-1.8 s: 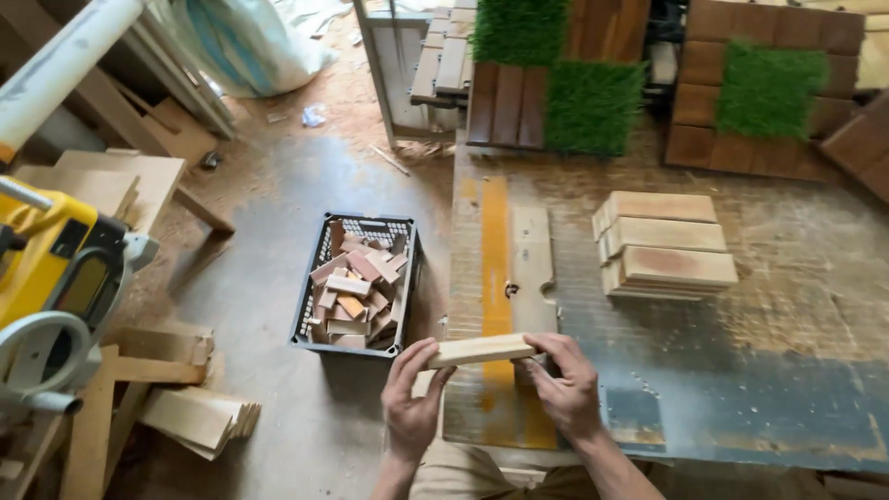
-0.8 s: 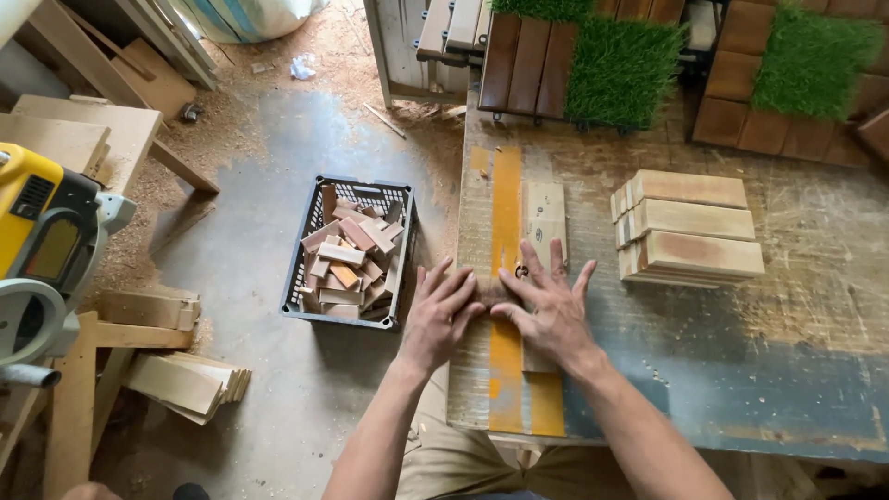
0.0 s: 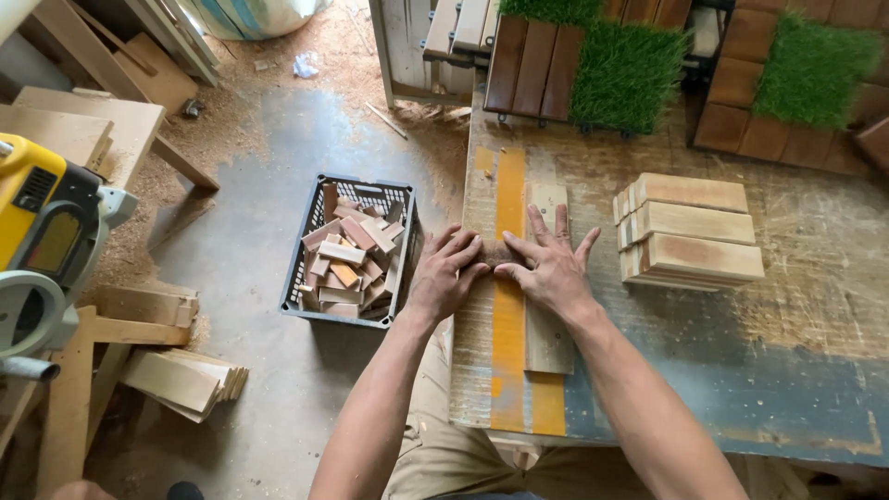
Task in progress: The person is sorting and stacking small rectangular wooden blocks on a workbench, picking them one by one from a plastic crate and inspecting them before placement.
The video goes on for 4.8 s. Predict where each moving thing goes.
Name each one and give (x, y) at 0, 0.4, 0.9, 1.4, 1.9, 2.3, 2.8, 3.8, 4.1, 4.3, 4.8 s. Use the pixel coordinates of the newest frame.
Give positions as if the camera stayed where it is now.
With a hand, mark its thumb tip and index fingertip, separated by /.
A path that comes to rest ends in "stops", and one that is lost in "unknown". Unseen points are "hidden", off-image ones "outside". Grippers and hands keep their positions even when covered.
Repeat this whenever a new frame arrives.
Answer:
pale wooden block: (496, 253) (496, 204) (479, 301) (479, 335) (493, 285) (498, 272) (500, 226) (449, 362) (436, 357) (429, 341) (344, 258)
left hand: (487, 268)/(482, 241) (482, 227)/(488, 192) (472, 310)/(449, 273) (470, 336)/(454, 293) (491, 294)/(489, 269) (492, 279)/(491, 255) (494, 234)/(495, 211) (391, 405)/(406, 381) (381, 429)/(375, 396) (374, 414)/(365, 384) (368, 338)/(369, 334)
right hand: (501, 270)/(504, 238) (507, 231)/(517, 196) (498, 356)/(506, 303) (498, 360)/(498, 316) (502, 299)/(502, 265) (503, 285)/(502, 251) (506, 240)/(506, 208) (438, 365)/(422, 329) (421, 369)/(412, 330) (424, 356)/(421, 330) (565, 371)/(557, 352)

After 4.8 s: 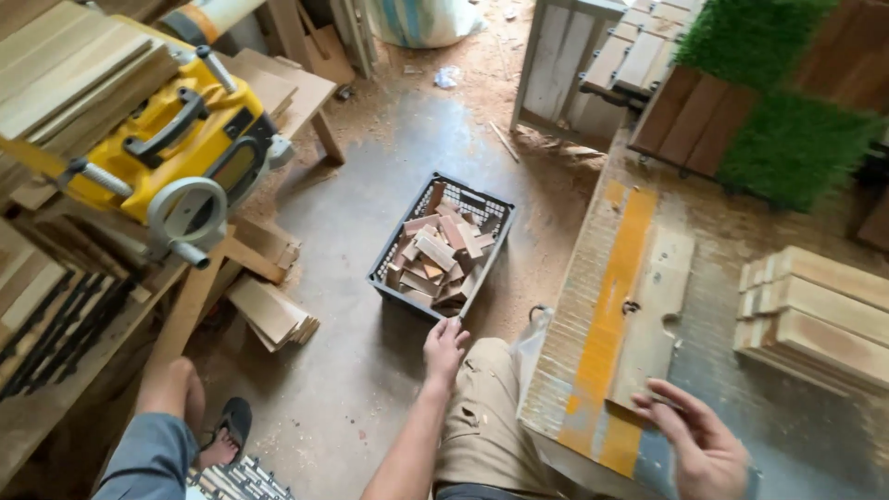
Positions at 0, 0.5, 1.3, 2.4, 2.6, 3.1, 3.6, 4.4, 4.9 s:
pale wooden block with reddish patch: (836, 347) (836, 347) (642, 345) (592, 322) (599, 301) (603, 292) (606, 288) (626, 242) (567, 327)
left hand: (454, 321)/(453, 318) (774, 395)/(755, 330) (617, 352)/(606, 311) (592, 331)/(592, 305) (594, 310)/(597, 286) (598, 301)/(599, 276) (599, 294)/(601, 271) (602, 240)/(612, 226) (573, 319)/(550, 277)
right hand: (658, 406)/(653, 386) (847, 409)/outside (684, 387)/(697, 368) (593, 338)/(609, 309) (598, 320)/(614, 287) (600, 311)/(617, 277) (603, 304)/(620, 270) (637, 250)/(663, 224) (594, 367)/(633, 314)

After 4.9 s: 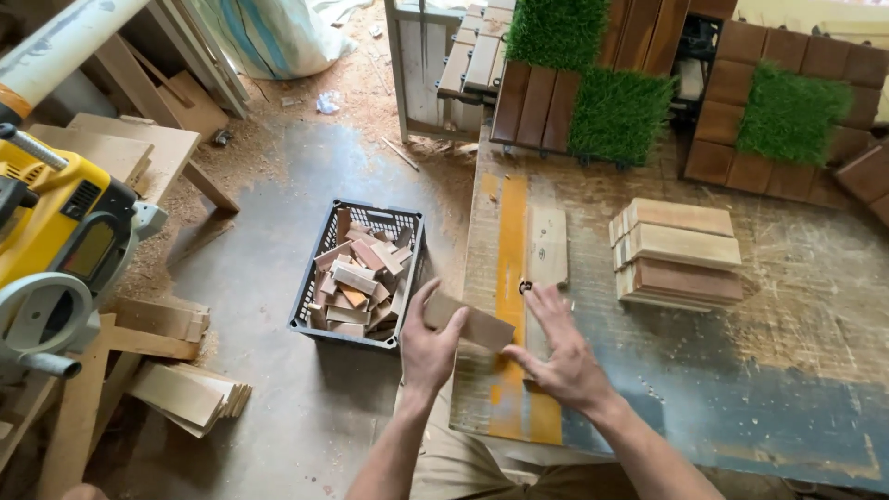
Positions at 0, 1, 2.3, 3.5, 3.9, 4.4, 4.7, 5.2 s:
pale wooden block with reddish patch: (469, 322) (490, 344) (499, 247) (457, 348) (448, 352) (434, 384) (371, 281) (360, 285)
left hand: (468, 314)/(440, 280) (490, 337)/(485, 305) (495, 251)/(493, 222) (436, 332)/(458, 357) (380, 379)/(396, 355) (406, 408)/(408, 380) (351, 303)/(363, 299) (410, 364)/(406, 354)
right hand: (499, 353)/(521, 293) (500, 344)/(500, 305) (501, 249)/(503, 220) (476, 337)/(464, 305) (470, 343)/(480, 330) (453, 364)/(455, 357) (463, 360)/(458, 353) (499, 377)/(494, 368)

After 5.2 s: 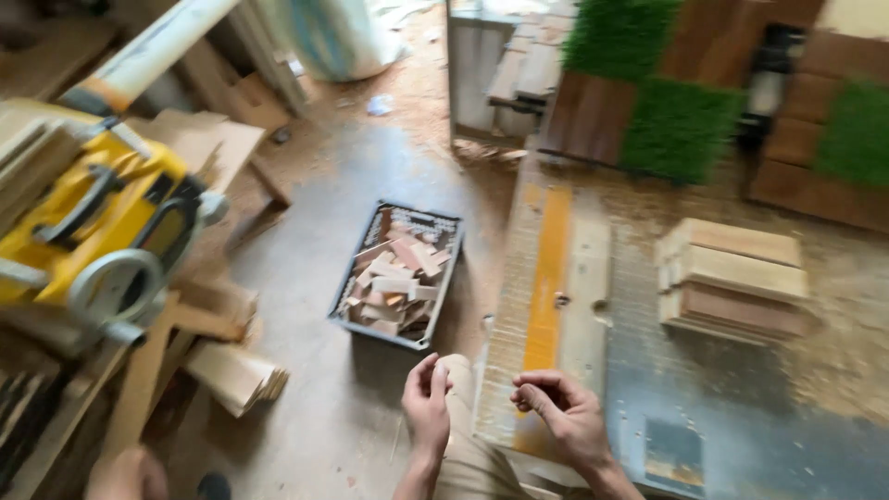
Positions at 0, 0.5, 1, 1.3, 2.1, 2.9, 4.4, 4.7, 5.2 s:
reddish-brown wooden block: (743, 311) (743, 311) (746, 320) (642, 350) (514, 347) (535, 287) (501, 375) (503, 364) (520, 324)
left hand: (439, 368)/(436, 357) (707, 374)/(671, 306) (713, 361)/(686, 297) (600, 361)/(591, 324) (500, 351)/(471, 306) (528, 302)/(527, 277) (480, 356)/(480, 350) (459, 335)/(453, 318) (515, 338)/(517, 317)
right hand: (527, 390)/(522, 381) (775, 365)/(840, 359) (762, 368)/(815, 342) (686, 380)/(700, 367) (525, 369)/(535, 330) (537, 303)/(544, 272) (510, 397)/(514, 356) (520, 390)/(524, 356) (530, 345)/(536, 319)

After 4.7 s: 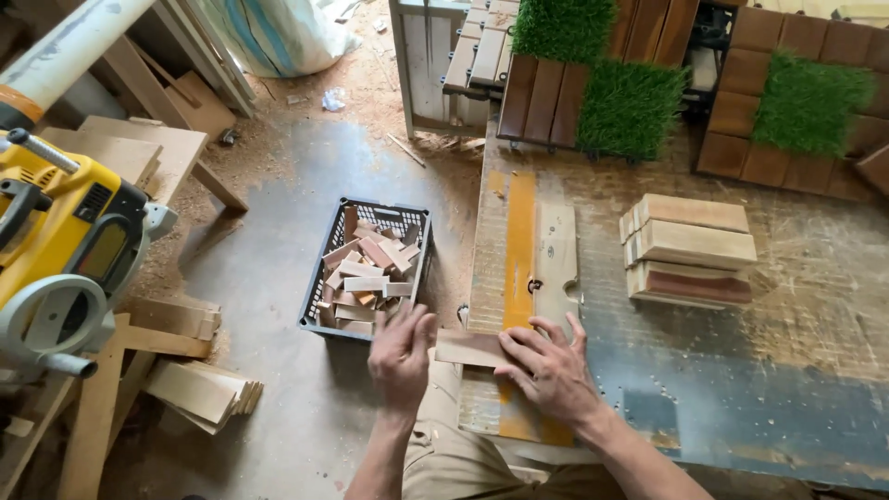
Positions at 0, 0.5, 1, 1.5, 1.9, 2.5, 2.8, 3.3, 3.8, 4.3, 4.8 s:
reddish-brown wooden block: (479, 350) (491, 314) (500, 283) (503, 250) (498, 211) (460, 302) (463, 314) (458, 372) (458, 358) (457, 374) (454, 383)
left hand: (433, 326)/(426, 310) (489, 323)/(489, 302) (490, 290)/(489, 268) (494, 256)/(493, 237) (499, 232)/(493, 217) (427, 308)/(472, 311) (425, 322)/(464, 321) (422, 365)/(441, 390) (414, 389)/(398, 343) (414, 409)/(396, 364) (414, 420)/(394, 377)
right hand: (498, 374)/(499, 340) (504, 329)/(508, 302) (508, 292)/(509, 269) (510, 257)/(511, 236) (526, 239)/(540, 203) (470, 377)/(471, 358) (463, 391)/(466, 389) (470, 370)/(470, 309) (481, 377)/(490, 325) (483, 382)/(492, 336) (483, 387)/(488, 355)

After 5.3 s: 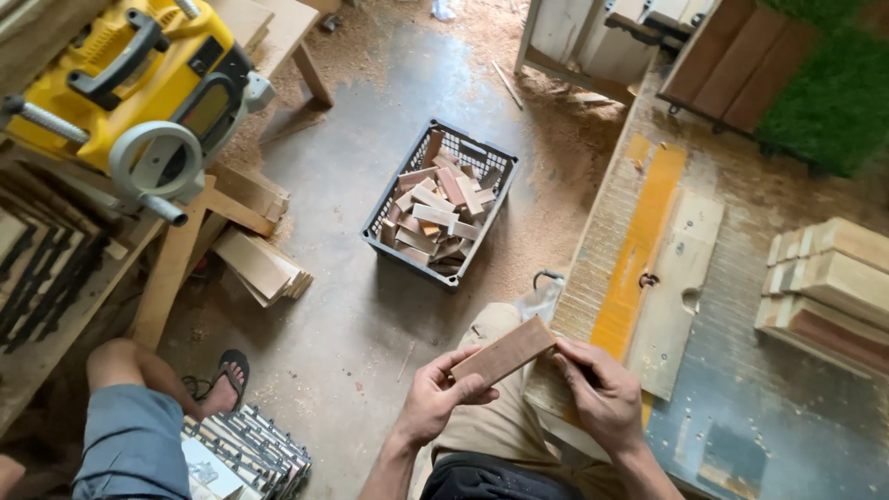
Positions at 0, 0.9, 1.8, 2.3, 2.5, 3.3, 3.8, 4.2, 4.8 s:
reddish-brown wooden block: (503, 353) (422, 205) stops
two-tone dark red and cream wooden block: (842, 340) (842, 340) (767, 339) (589, 322) (593, 329) (576, 325) (606, 297) (613, 268) (617, 259)
left hand: (481, 379)/(482, 349) (537, 353)/(532, 332) (726, 363)/(718, 309) (546, 334)/(539, 300) (545, 335)/(541, 306) (548, 294)/(523, 309) (597, 307)/(603, 282) (603, 280)/(610, 253) (606, 273)/(614, 246)
right hand: (559, 365)/(561, 342) (604, 377)/(607, 365) (805, 391)/(852, 372) (636, 367)/(659, 340) (636, 376)/(659, 350) (582, 360)/(615, 314) (604, 314)/(621, 287) (613, 284)/(632, 255) (615, 276)/(635, 246)

